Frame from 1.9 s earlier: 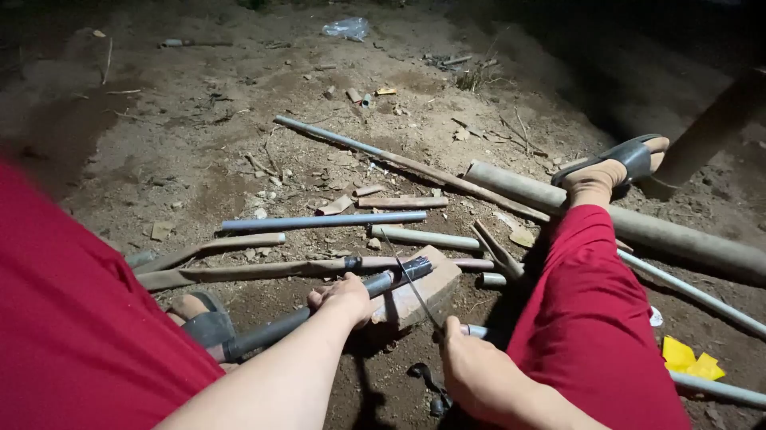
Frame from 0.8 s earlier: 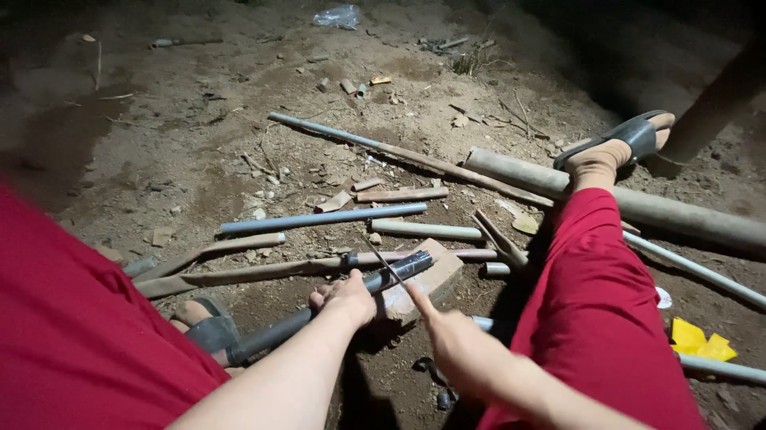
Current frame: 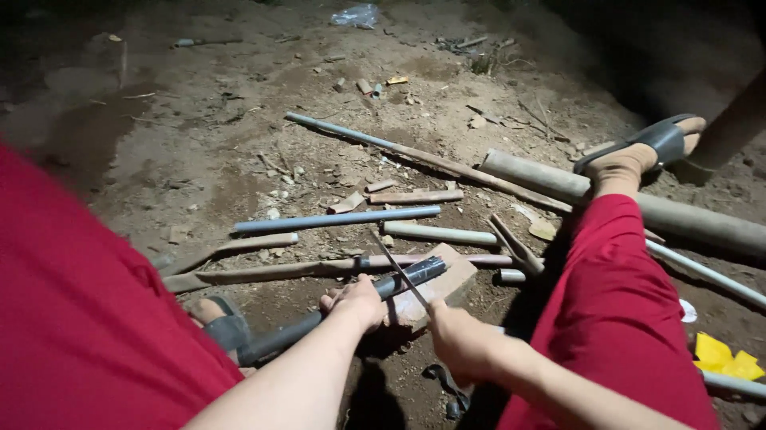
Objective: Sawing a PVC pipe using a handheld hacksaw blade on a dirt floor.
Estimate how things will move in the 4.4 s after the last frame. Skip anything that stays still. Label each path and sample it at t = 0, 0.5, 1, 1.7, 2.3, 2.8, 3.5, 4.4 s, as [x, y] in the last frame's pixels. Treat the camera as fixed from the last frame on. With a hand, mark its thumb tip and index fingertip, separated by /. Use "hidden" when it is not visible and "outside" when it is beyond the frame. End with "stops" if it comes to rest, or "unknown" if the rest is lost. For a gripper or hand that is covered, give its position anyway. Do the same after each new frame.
hacksaw blade: [401, 271] [410, 295] [391, 262] [393, 265] [396, 273] [391, 262] [408, 291] [394, 266]
left hand: [388, 309]/[363, 293] [368, 310]/[362, 294] [378, 317]/[365, 295] [379, 320]/[362, 294] [381, 322]/[361, 296] [375, 314]/[360, 294] [367, 319]/[353, 291] [372, 308]/[363, 292]
right hand: [451, 358]/[473, 338] [453, 369]/[471, 375] [424, 328]/[430, 351] [426, 323]/[425, 339] [431, 331]/[440, 351] [420, 318]/[419, 335] [436, 344]/[442, 360] [422, 325]/[427, 345]

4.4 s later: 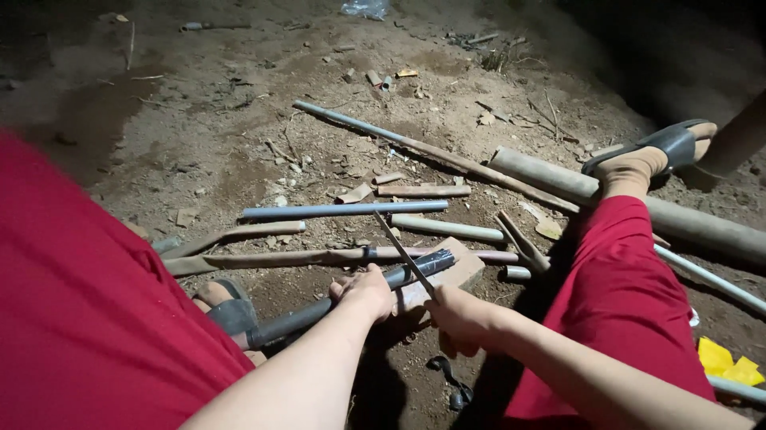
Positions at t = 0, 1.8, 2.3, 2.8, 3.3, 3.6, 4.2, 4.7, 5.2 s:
hacksaw blade: [405, 254] [430, 288] [417, 278] [417, 268] [412, 272] [413, 270] [412, 278] [413, 270] [411, 262]
dark gray PVC pipe with taped end: [346, 302] [360, 313] [349, 306] [343, 306] [340, 299] [340, 303] stops
left hand: [379, 296]/[369, 280] [429, 316]/[389, 287] [391, 318]/[368, 287] [367, 298]/[363, 291] [368, 295]/[358, 282] [373, 294]/[358, 282] [377, 299]/[361, 286] [374, 306]/[361, 287] [372, 309]/[360, 289]
right hand: [430, 314]/[435, 333] [471, 349]/[461, 362] [460, 361]/[450, 293] [465, 352]/[451, 288] [463, 362]/[441, 299] [476, 362]/[446, 297] [467, 367]/[435, 302] [463, 354]/[433, 294] [462, 342]/[431, 291]

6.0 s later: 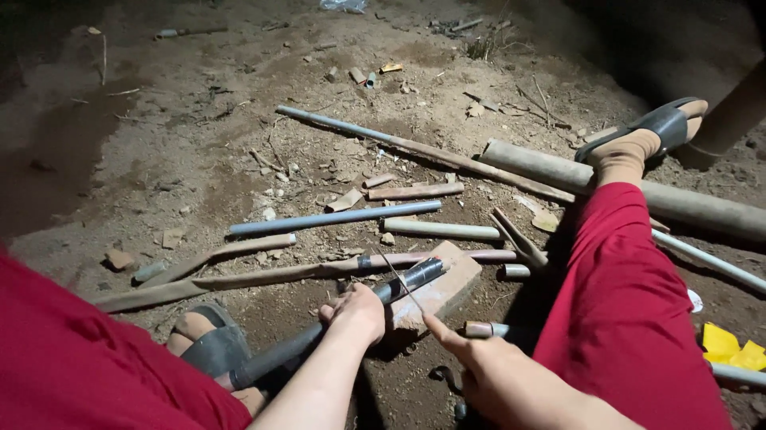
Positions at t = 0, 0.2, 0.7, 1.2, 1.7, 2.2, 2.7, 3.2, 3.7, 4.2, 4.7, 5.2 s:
hacksaw blade: [402, 284] [393, 267] [395, 274] [393, 264] [389, 266] [388, 269] [388, 273] [392, 279] [393, 275] stops
left hand: [366, 326]/[353, 303] [368, 324]/[356, 304] [367, 326]/[358, 309] [368, 321]/[360, 306] [366, 322]/[356, 305] [364, 333]/[357, 310] [363, 334]/[357, 310] [364, 338]/[354, 308] [366, 340]/[355, 303] [371, 340]/[359, 302] [371, 336]/[362, 300] [374, 330]/[365, 302]
right hand: [470, 372]/[427, 309] [458, 349]/[413, 296] [451, 348]/[408, 295] [447, 341]/[409, 288] [451, 342]/[408, 291] [445, 343]/[401, 289] [447, 345]/[402, 289] [447, 344]/[403, 294] [455, 350]/[409, 297] [454, 348]/[411, 299] stops

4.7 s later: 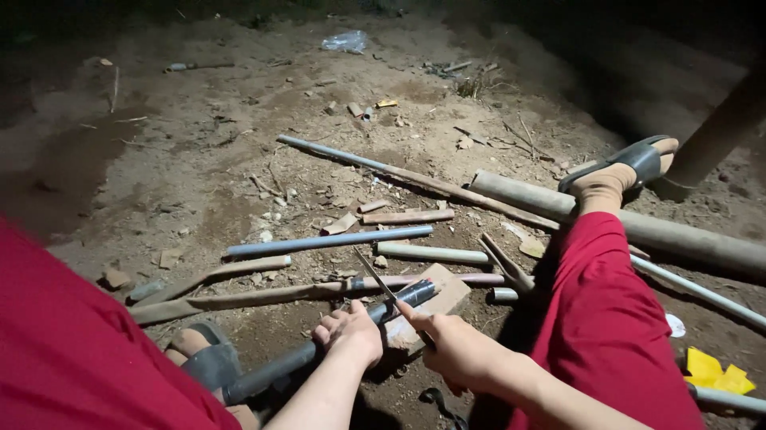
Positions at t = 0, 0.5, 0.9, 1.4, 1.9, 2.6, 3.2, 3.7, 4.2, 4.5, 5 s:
hacksaw blade: [385, 288] [386, 288] [391, 298] [386, 290] [389, 297] [386, 297] [399, 314] [394, 310] [386, 301] [388, 305] [384, 299]
left hand: [360, 351]/[351, 315] [363, 345]/[354, 317] [360, 338]/[352, 320] [360, 326]/[355, 319] [359, 331]/[352, 322] [360, 334]/[348, 322] [356, 331]/[345, 323] [354, 336]/[343, 322] [352, 340]/[344, 322] [355, 337]/[343, 322] [356, 335]/[348, 323]
right hand: [440, 356]/[398, 310] [439, 356]/[400, 308] [446, 373]/[404, 323] [443, 361]/[403, 316] [442, 365]/[418, 344] [446, 366]/[399, 312] [466, 394]/[410, 332] [460, 390]/[406, 328] [444, 377]/[393, 316] [453, 381]/[402, 327] [441, 372]/[396, 317]

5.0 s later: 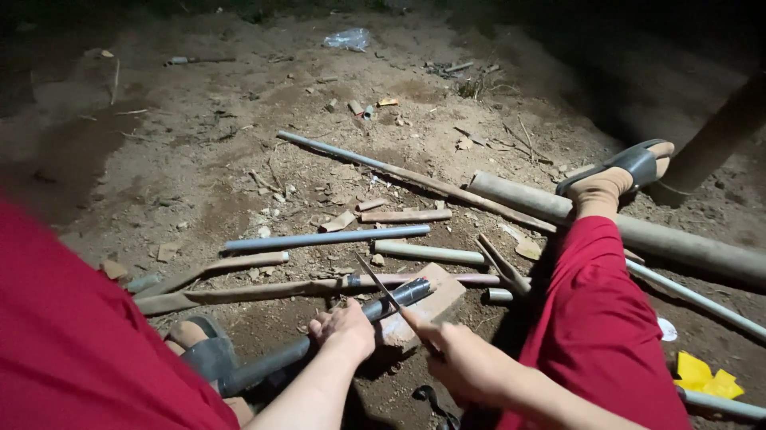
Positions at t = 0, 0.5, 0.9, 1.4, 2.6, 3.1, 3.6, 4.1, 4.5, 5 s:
hacksaw blade: [387, 293] [391, 302] [398, 310] [400, 308] [383, 286] stops
right hand: [442, 365]/[399, 311] [445, 373]/[402, 318] [457, 388]/[410, 329] [459, 385]/[412, 326] [436, 352]/[393, 302] [432, 347]/[391, 297] [435, 350]/[393, 301] [442, 354]/[396, 305] stops

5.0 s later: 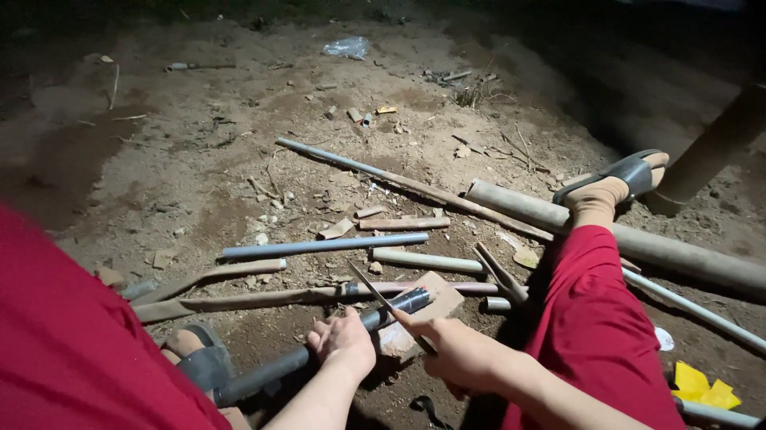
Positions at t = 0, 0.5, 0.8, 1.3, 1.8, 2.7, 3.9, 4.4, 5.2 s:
hacksaw blade: [383, 300] [386, 304] [389, 303] [387, 298] [387, 299] [395, 313] [395, 310] [399, 314] [390, 303]
right hand: [441, 368]/[391, 315] [452, 376]/[398, 320] [450, 374]/[402, 322] [446, 365]/[398, 313] [446, 368]/[399, 314] [461, 386]/[408, 329] [457, 386]/[413, 346] [462, 387]/[410, 336] [449, 370]/[403, 316]

